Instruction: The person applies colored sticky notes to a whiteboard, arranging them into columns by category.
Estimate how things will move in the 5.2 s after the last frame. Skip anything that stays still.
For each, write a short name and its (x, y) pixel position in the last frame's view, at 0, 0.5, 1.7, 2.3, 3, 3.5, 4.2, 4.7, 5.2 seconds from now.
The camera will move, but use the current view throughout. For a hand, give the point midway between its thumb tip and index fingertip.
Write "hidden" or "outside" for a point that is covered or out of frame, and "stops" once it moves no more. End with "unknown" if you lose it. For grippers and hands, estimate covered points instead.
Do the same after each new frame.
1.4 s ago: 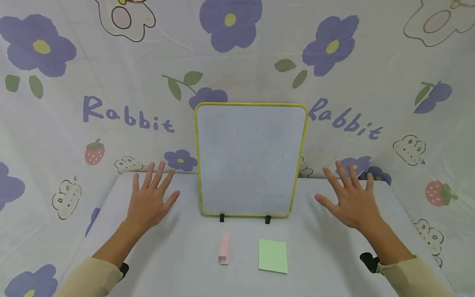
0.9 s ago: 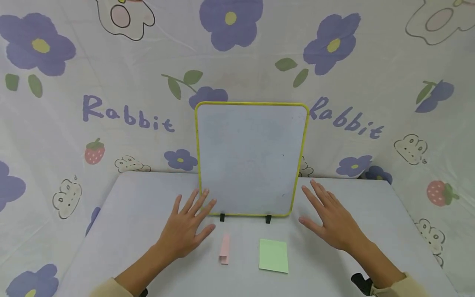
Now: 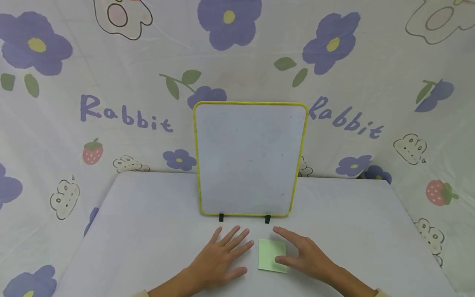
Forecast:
green square sticky note: (272, 255) (272, 255) (271, 250) (271, 247) (273, 239) (274, 233) (274, 191) (279, 158) (275, 144)
left hand: (253, 245) (255, 262) (260, 262) stops
right hand: (275, 235) (274, 252) (278, 249) (280, 240) (282, 230) (283, 222) (286, 194) (288, 168) (284, 155)

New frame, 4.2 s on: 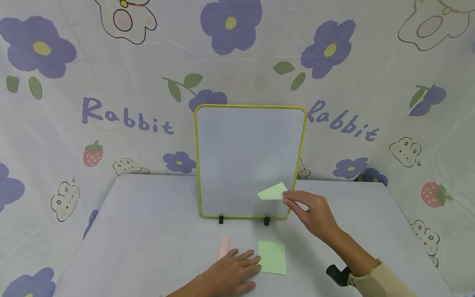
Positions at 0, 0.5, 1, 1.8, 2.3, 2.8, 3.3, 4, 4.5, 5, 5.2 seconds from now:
green square sticky note: (273, 192) (278, 159) (273, 145) (269, 139) (268, 135) (268, 137) (270, 147) (266, 152) (265, 148) (268, 143) (270, 143)
left hand: (261, 264) (262, 266) (261, 265) (259, 259) (261, 237) (253, 153) (258, 150) stops
right hand: (284, 196) (287, 169) (282, 157) (277, 149) (275, 145) (275, 147) (277, 157) (269, 156) (271, 152) (280, 148) (284, 147)

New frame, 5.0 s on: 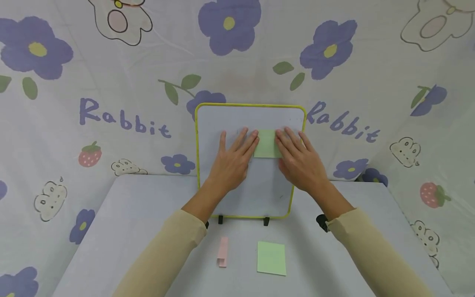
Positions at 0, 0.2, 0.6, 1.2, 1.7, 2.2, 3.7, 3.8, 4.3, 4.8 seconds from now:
right hand: (279, 148) (284, 147) (283, 148) (283, 150) (287, 164) (283, 206) (277, 257) stops

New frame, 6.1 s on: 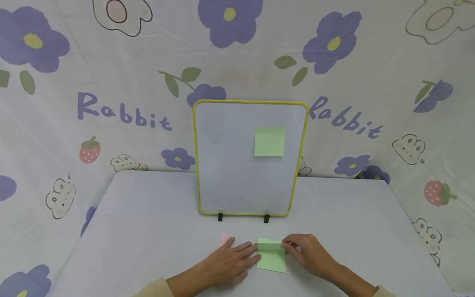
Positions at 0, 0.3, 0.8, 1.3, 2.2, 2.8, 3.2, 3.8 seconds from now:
green square sticky note: (271, 246) (271, 243) (272, 231) (269, 205) (267, 178) stops
left hand: (258, 253) (258, 254) (259, 254) (259, 254) (258, 251) (260, 249) (260, 221) (256, 183)
right hand: (281, 237) (281, 233) (283, 222) (283, 209) (280, 187) stops

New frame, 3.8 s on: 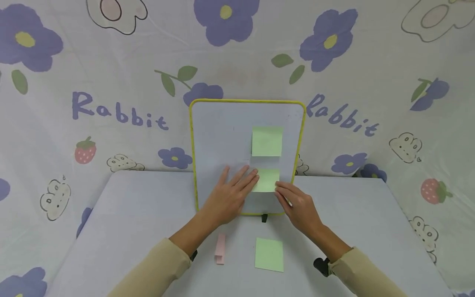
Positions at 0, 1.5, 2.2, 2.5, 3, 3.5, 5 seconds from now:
right hand: (276, 188) (264, 180) (280, 179) (284, 181) (284, 182) (283, 181) (240, 229)

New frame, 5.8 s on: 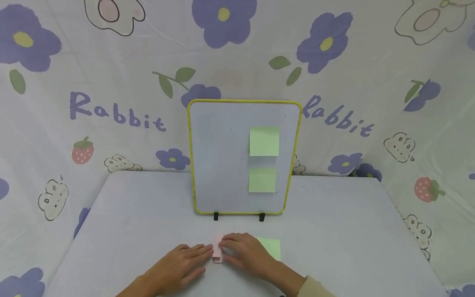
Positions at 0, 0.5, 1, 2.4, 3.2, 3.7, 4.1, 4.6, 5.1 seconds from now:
narrow pink sticky note: (217, 247) (217, 246) (218, 243) (219, 238) (221, 226) (221, 192) (223, 169) (227, 140) (227, 130)
right hand: (227, 242) (226, 242) (224, 243) (226, 232) (229, 216) (231, 197) (232, 177) (235, 150) (233, 141)

